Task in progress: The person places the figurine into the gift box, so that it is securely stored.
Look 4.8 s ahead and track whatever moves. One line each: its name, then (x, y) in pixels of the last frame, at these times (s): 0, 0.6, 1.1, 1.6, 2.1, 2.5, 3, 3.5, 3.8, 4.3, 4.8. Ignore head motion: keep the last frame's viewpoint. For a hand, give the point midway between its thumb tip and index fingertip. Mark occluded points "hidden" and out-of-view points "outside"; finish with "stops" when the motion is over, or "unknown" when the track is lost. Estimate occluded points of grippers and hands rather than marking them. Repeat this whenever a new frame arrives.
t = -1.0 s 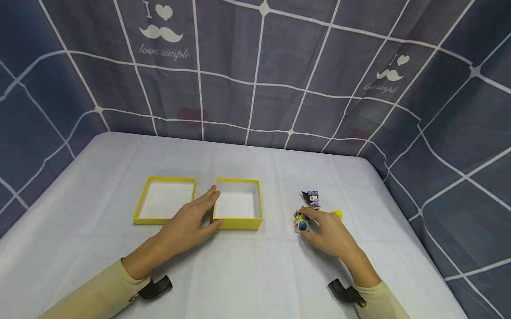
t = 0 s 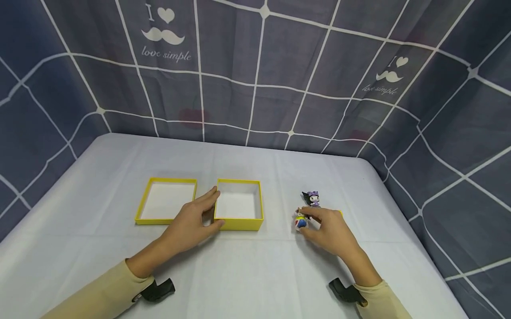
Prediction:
small blue and yellow figurine: (301, 220) (298, 220) (298, 217) (290, 213) (282, 207) (274, 205) (261, 206) (248, 206) (242, 207) (235, 207) (230, 208)
right hand: (299, 222) (296, 222) (296, 220) (287, 216) (278, 210) (270, 207) (257, 209) (244, 209) (236, 210) (229, 209) (225, 210)

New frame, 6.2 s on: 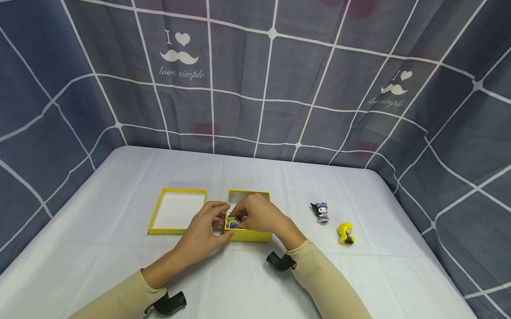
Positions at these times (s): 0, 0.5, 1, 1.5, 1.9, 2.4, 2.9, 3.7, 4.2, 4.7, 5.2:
right hand: (231, 225) (232, 226) (232, 226) (238, 220) (249, 218) (283, 210) (322, 198) (327, 207) (322, 212) (321, 213) (315, 210)

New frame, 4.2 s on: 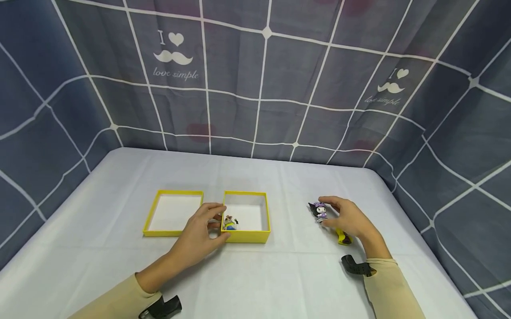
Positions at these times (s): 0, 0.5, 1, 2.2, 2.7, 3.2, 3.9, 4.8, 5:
black and purple Kuromi figurine: (319, 211) (319, 211) (313, 207) (291, 198) (276, 200) (263, 203) (247, 208) (240, 212) (242, 212)
right hand: (320, 212) (318, 213) (312, 210) (290, 202) (276, 203) (262, 207) (245, 212) (238, 217) (238, 217)

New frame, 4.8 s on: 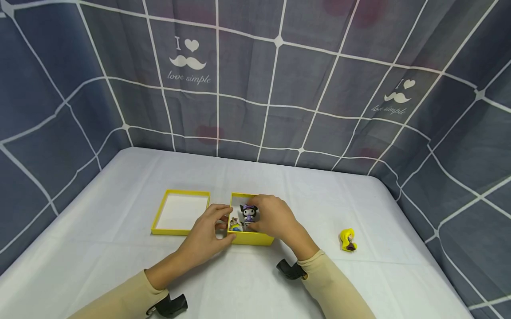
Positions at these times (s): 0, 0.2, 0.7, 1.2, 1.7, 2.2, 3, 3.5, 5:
right hand: (245, 218) (245, 218) (245, 223) (246, 222) (247, 222) (250, 219) (264, 217) (273, 217) (304, 223)

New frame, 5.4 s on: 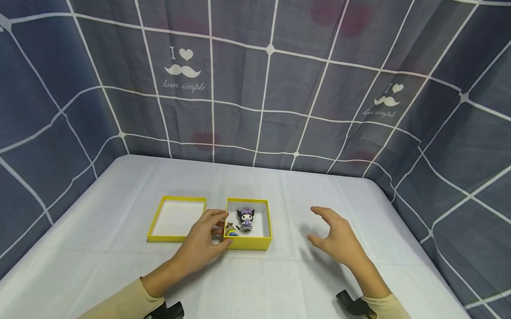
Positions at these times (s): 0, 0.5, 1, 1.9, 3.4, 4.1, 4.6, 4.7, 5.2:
yellow-haired doll figurine: (343, 240) (343, 240) (343, 240) (344, 242) (335, 238) (324, 235) (316, 230) (314, 229) (302, 227)
right hand: (310, 224) (325, 224) (341, 230) (348, 240) (332, 237) (320, 233) (313, 230) (311, 229) (299, 227)

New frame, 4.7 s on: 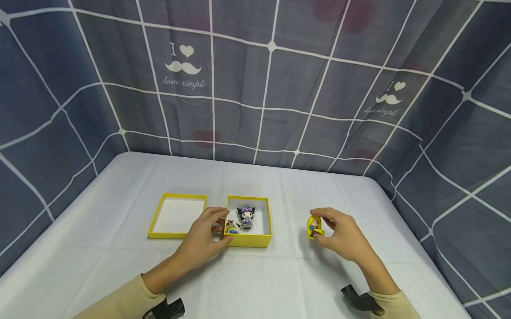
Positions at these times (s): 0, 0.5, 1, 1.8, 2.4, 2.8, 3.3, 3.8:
yellow-haired doll figurine: (315, 228) (303, 226) (289, 222) (270, 222) (263, 221) (261, 222) stops
right hand: (312, 227) (299, 225) (284, 222) (265, 221) (258, 221) (257, 221) (254, 222) (252, 224)

